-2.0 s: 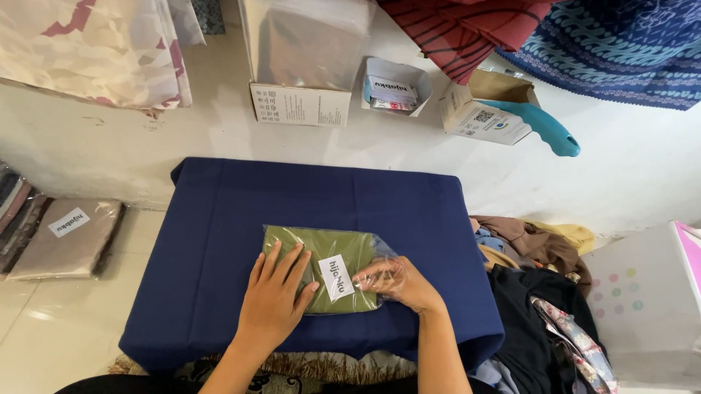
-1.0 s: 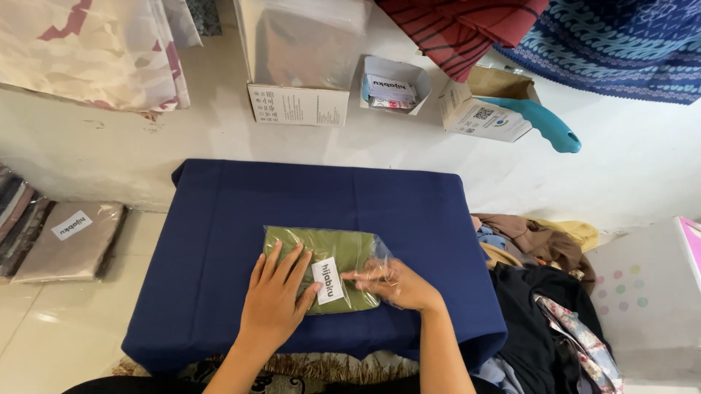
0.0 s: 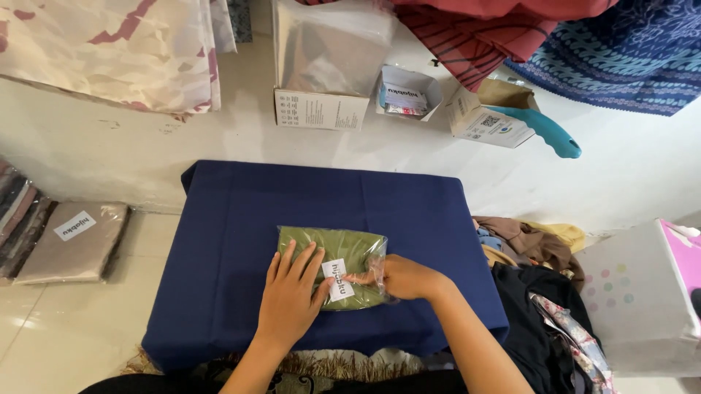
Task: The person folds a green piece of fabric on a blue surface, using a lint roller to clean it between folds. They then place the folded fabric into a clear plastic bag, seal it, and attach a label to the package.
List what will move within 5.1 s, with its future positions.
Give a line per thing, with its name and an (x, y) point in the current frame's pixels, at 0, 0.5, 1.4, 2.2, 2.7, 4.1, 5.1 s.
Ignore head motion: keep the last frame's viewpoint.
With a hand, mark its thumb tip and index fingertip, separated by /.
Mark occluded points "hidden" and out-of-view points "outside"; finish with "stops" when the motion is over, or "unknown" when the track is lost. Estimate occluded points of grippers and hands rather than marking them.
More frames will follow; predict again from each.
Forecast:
folded green fabric in a clear plastic bag: (331, 268) (329, 269) (331, 270) (340, 269) (329, 272) (345, 227) (335, 256)
white hijabku label card: (337, 279) (336, 266) (330, 268) (331, 268) (314, 278) hidden hidden
left hand: (332, 280)/(320, 250) (332, 280)/(319, 252) (332, 280)/(329, 255) (334, 284)/(330, 255) (366, 243)/(363, 230) (319, 247)/(308, 249) (296, 310)/(292, 309)
right hand: (387, 282)/(345, 282) (385, 278)/(338, 272) (382, 284)/(345, 273) (420, 286)/(420, 294) (430, 283)/(425, 285) (394, 258)/(392, 248) (378, 301)/(382, 299)

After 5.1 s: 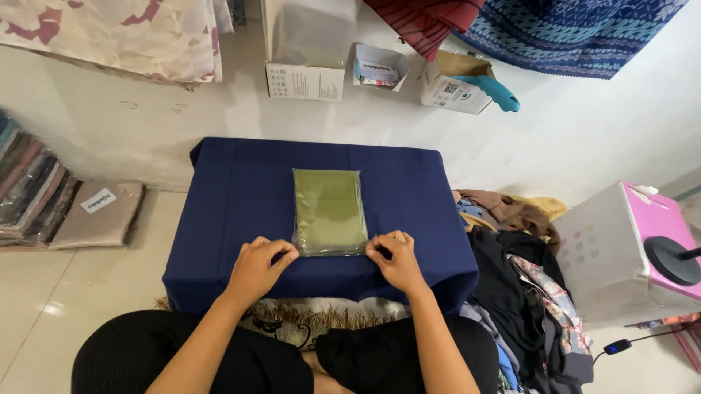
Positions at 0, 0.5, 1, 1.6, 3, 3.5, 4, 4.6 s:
left hand: (295, 256)/(293, 257) (296, 247)/(294, 259) (305, 231)/(297, 209) (342, 207)/(326, 185) (332, 210)/(333, 181) stops
right hand: (367, 252)/(370, 250) (369, 239)/(369, 251) (367, 241)/(370, 252) (357, 201)/(355, 182) (334, 199)/(339, 184) unknown

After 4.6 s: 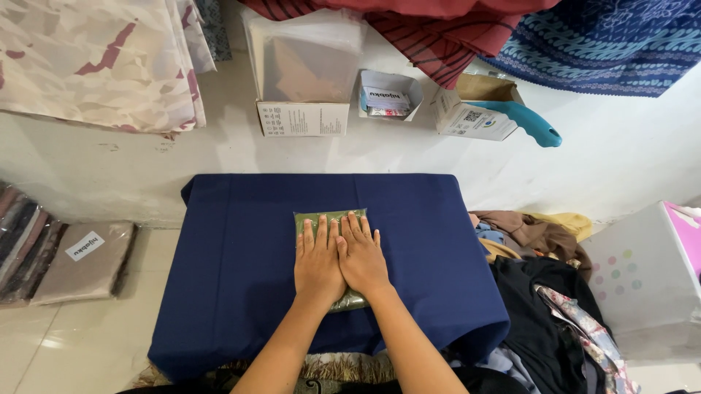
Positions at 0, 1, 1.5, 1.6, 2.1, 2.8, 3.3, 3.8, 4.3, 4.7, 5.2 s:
folded green fabric in a clear plastic bag: (331, 259) (331, 262) (338, 260) (339, 258) (354, 262) (349, 273) stops
left hand: (339, 249)/(337, 221) (338, 322)/(333, 294) (325, 305)/(325, 288) (326, 296)/(326, 281) (315, 241)/(290, 212) (348, 255)/(339, 228) (345, 252)/(336, 228) (342, 251)/(338, 224) (343, 251)/(339, 226) (343, 250)/(339, 226) (343, 243)/(334, 222)
right hand: (339, 239)/(343, 220) (341, 239)/(347, 215) (368, 312)/(361, 283) (376, 303)/(366, 272) (390, 227)/(395, 215) (352, 252)/(366, 227) (347, 249)/(359, 227) (348, 250)/(358, 226) (348, 249)/(358, 227) (348, 248)/(357, 226) (397, 242)/(409, 220)

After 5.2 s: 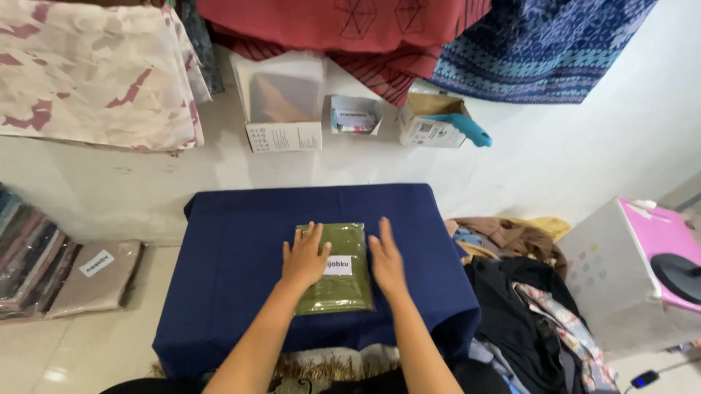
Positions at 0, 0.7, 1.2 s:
folded green fabric in a clear plastic bag: (333, 267) (322, 272) (264, 250)
white hijabku label card: (335, 265) (324, 269) (273, 249)
left hand: (327, 243)/(320, 226) (323, 239)/(315, 234) (242, 224)/(241, 217)
right hand: (374, 239)/(384, 220) (424, 246)/(422, 235) (421, 247)/(416, 238)

